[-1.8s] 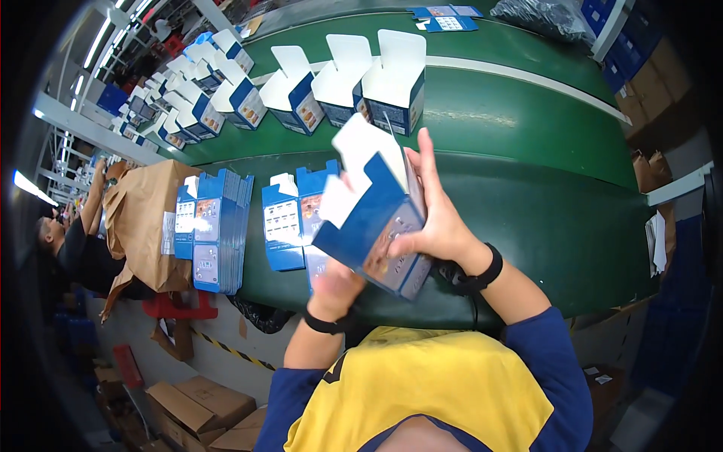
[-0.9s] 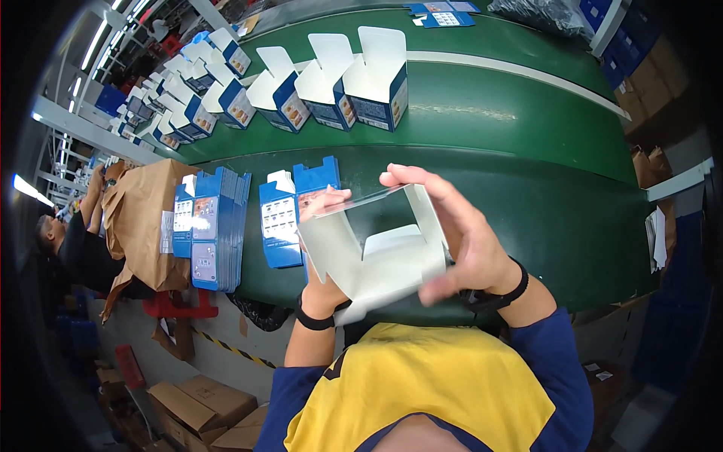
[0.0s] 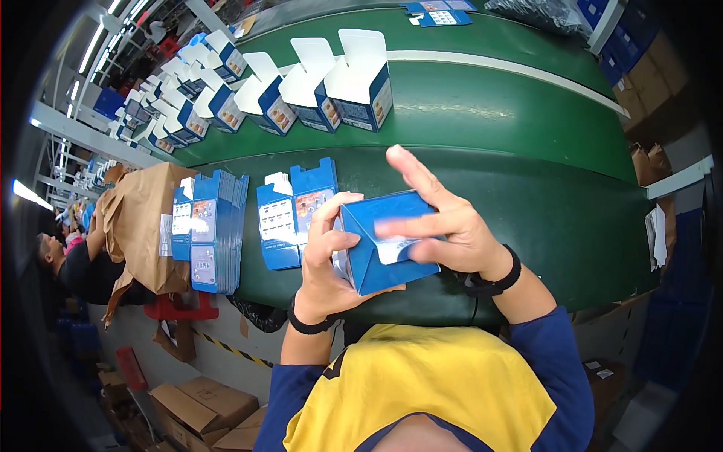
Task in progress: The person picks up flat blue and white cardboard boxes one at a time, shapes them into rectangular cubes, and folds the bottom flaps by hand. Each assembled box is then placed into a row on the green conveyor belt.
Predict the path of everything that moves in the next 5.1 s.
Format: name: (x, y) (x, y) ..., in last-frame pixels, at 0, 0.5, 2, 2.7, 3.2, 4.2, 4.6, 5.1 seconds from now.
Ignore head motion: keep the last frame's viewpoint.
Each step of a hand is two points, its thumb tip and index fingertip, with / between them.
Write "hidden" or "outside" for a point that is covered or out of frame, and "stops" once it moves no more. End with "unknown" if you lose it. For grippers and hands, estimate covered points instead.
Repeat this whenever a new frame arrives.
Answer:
blue and white cardboard box: (386, 241) (393, 249) (400, 82) stops
blue and white cardboard box: (294, 215) (294, 215) (327, 222) (374, 233) (449, 239) (502, 204) (511, 197) (517, 233)
left hand: (403, 288)/(366, 235) (408, 287)/(389, 229) (314, 229)/(282, 187) (336, 215)/(304, 175) (469, 283)/(443, 206) (469, 246)/(461, 191) (495, 233)/(494, 178) (491, 267)/(510, 194)
right hand: (397, 263)/(380, 201) (394, 246)/(377, 194) (409, 156)/(450, 108) (394, 276)/(393, 207) (453, 253)/(471, 134) (539, 207)/(514, 125) (516, 189)/(511, 140) (507, 224)/(494, 178)

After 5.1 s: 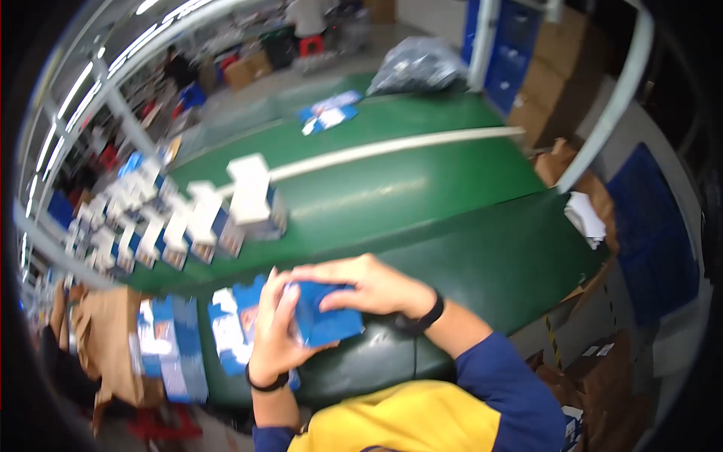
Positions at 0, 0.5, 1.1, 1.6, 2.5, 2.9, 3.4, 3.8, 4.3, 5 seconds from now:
blue and white cardboard box: (324, 312) (322, 326) (312, 333) (308, 340) (314, 330) (334, 337) (327, 346) (345, 349) (273, 278) (270, 184)
blue and white cardboard box: (235, 322) (235, 322) (235, 322) (235, 322) (235, 322) (235, 322) (235, 322) (235, 322) (235, 322) (269, 322)
left hand: (339, 342)/(299, 285) (351, 358)/(307, 300) (356, 383)/(293, 312) (345, 385)/(291, 272) (353, 384)/(335, 330) (360, 374)/(349, 338) (364, 384)/(288, 303) (360, 382)/(304, 285) (304, 315)/(320, 307) (268, 326)/(225, 292)
right hand: (325, 306)/(299, 273) (353, 266)/(328, 260) (379, 332)/(352, 282) (357, 286)/(319, 287) (373, 267)/(339, 284) (389, 277)/(358, 294) (387, 287)/(360, 305) (387, 294)/(364, 312) (344, 245)/(319, 243) (331, 282)/(347, 234)

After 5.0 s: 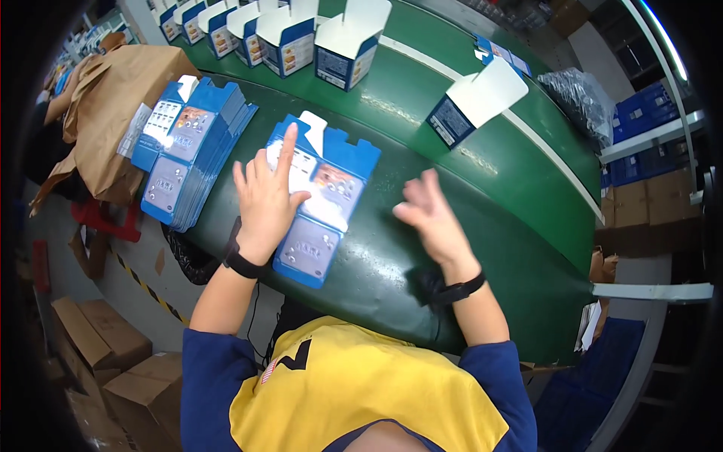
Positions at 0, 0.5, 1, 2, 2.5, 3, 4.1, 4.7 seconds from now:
blue and white cardboard box: (320, 194) (394, 180) (544, 211) (512, 249) (508, 269) (489, 252) (491, 115) (501, 114)
blue and white cardboard box: hidden (309, 186) (309, 186) (309, 186) (309, 186) (309, 186) (311, 194) (419, 197)
left hand: (304, 192)/(295, 132) (370, 148)/(331, 98) (507, 285)/(536, 190) (448, 261)/(495, 249) (451, 276)/(489, 232) (438, 278)/(486, 220) (296, 201)/(293, 129) (368, 156)/(337, 102)
right hand: (404, 201)/(436, 168) (393, 230)/(396, 188) (528, 221)/(553, 155) (530, 245)/(542, 165) (475, 269)/(517, 216) (452, 235)/(467, 181) (470, 138)/(533, 120) (483, 212)/(448, 172)

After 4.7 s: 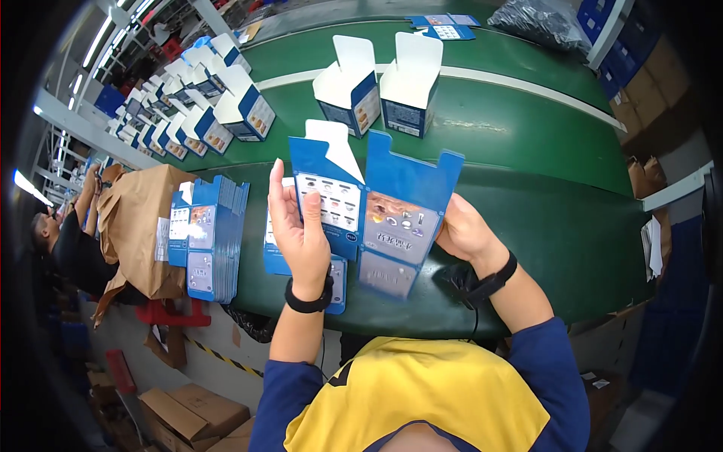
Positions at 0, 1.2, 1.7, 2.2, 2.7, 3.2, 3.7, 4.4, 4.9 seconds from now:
blue and white cardboard box: (373, 209) (434, 225) (445, 225) (433, 220) (441, 231) (474, 228) (483, 227) (446, 186) (394, 92)
blue and white cardboard box: (296, 251) (296, 251) (296, 251) (296, 251) (296, 251) (296, 251) (296, 251) (296, 251) (334, 236)
left hand: (316, 195)/(276, 165) (414, 245)/(398, 206) (433, 264)/(434, 234) (422, 261)/(401, 216) (420, 267)/(422, 223) (434, 262)/(444, 211) (437, 264)/(446, 204) (412, 250)/(432, 253) (320, 253)/(291, 202)
right hand: (435, 195)/(405, 169) (454, 266)/(464, 151) (473, 218)/(468, 141) (437, 240)/(422, 208) (427, 240)/(413, 198) (457, 209)/(438, 182) (483, 191)/(455, 159) (482, 176)/(427, 172) (397, 126)/(420, 85)

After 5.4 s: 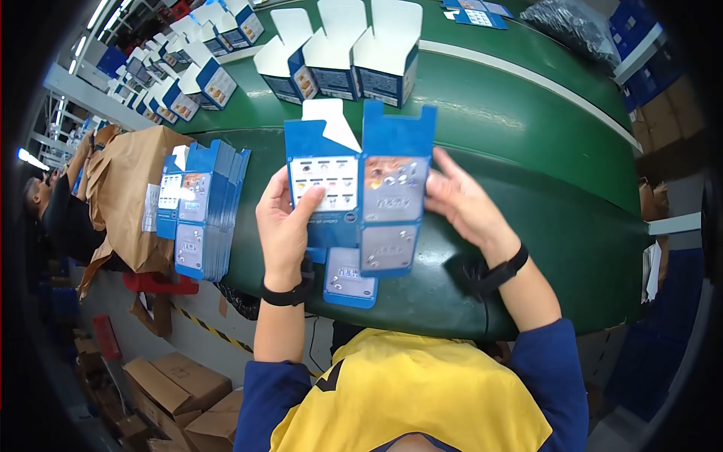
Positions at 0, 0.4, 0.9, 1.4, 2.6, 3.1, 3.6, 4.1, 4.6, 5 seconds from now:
blue and white cardboard box: (361, 190) (403, 199) (470, 199) (457, 233) (482, 235) (508, 245) (447, 138) (470, 71) stops
blue and white cardboard box: (348, 277) (348, 277) (348, 277) (348, 277) (348, 277) (348, 277) (348, 277) (364, 214) (387, 217) (392, 222)
left hand: (326, 185)/(304, 156) (358, 172)/(353, 136) (430, 251)/(400, 163) (421, 222)/(389, 162) (443, 253)/(476, 214) (461, 253)/(495, 200) (383, 230)/(418, 207) (335, 218)/(310, 163) (363, 209)/(337, 179) (341, 178)/(335, 153)
right hand: (423, 179)/(438, 146) (419, 237)/(420, 193) (482, 254)/(499, 124) (490, 290)/(467, 152) (460, 234)/(467, 172) (477, 246)/(483, 176) (471, 155)/(450, 114) (445, 123)/(484, 102) (424, 222)/(461, 173) (395, 305)/(438, 198)

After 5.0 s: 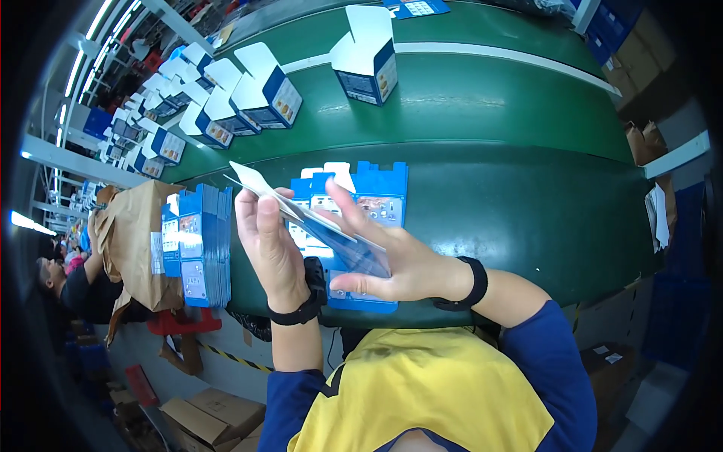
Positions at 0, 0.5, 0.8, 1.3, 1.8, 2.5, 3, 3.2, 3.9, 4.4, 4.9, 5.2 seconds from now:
blue and white cardboard box: (322, 226) (373, 208) (373, 235) (393, 224) (405, 223) (417, 234) (419, 258) (404, 205) (400, 71) stops
blue and white cardboard box: (361, 215) (361, 215) (361, 215) (361, 215) (361, 215) (361, 215) (361, 215) (361, 215) (384, 221) (380, 221) (373, 207) (437, 204)
left hand: (259, 199)/(265, 178) (406, 277)/(388, 208) (377, 251)/(348, 196) (399, 252)/(378, 218) (405, 258)/(363, 210) (402, 260)/(399, 190) (412, 279)/(359, 169) (389, 239)/(372, 173) (361, 240)/(335, 184) (353, 209)/(315, 183) (322, 199)/(317, 165) (466, 322)/(424, 163)
right hand: (340, 302)/(332, 196) (392, 234)/(422, 107) (416, 299)/(403, 129) (426, 211)/(410, 126) (416, 241)/(403, 173) (409, 231)/(395, 173) (526, 168)/(448, 104) (449, 155)/(412, 136) (432, 147)/(457, 116) (425, 222)/(443, 156) (404, 288)/(395, 157) (428, 265)/(433, 120)

